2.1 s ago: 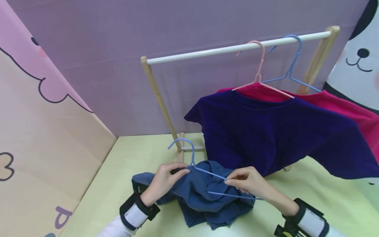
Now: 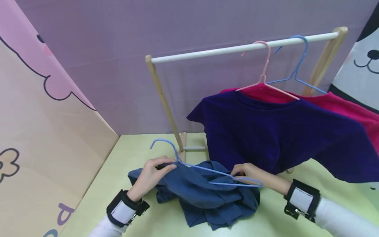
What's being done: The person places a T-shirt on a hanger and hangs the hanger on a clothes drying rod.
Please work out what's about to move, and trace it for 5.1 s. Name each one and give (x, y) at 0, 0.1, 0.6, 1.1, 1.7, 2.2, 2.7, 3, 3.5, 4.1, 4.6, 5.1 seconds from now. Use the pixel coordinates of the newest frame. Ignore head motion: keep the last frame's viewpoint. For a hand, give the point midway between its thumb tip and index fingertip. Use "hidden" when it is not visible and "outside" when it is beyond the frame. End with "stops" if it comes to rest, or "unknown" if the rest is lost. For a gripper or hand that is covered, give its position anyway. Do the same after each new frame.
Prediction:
blue wire hanger: (179, 161) (178, 161) (176, 161) (177, 162) (182, 163) (189, 163) (195, 164) (195, 162) (195, 161) (211, 155) (219, 154) (230, 139)
slate blue T-shirt: (204, 194) (204, 193) (203, 190) (204, 191) (204, 192) (206, 194) (207, 196) (208, 195) (209, 194) (215, 192) (223, 194) (229, 187)
left hand: (178, 164) (177, 164) (175, 164) (175, 165) (180, 166) (187, 167) (191, 167) (191, 166) (191, 165) (188, 163) (187, 166) (177, 157)
right hand: (233, 179) (236, 179) (249, 182) (257, 181) (251, 175) (240, 175) (235, 176) (237, 176) (239, 182) (256, 179) (268, 180) (279, 169)

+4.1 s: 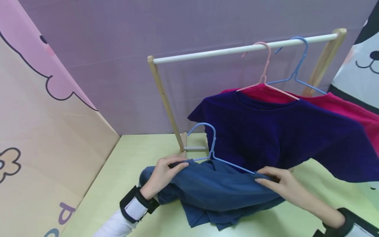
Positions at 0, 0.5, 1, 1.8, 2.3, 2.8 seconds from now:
blue wire hanger: (212, 155) (220, 153) (231, 139) (247, 94) (243, 70) (233, 78)
slate blue T-shirt: (216, 192) (224, 193) (230, 186) (247, 155) (245, 138) (239, 141)
left hand: (189, 163) (188, 165) (179, 156) (176, 158) (178, 161) (180, 162)
right hand: (257, 178) (268, 179) (280, 168) (298, 131) (292, 103) (279, 103)

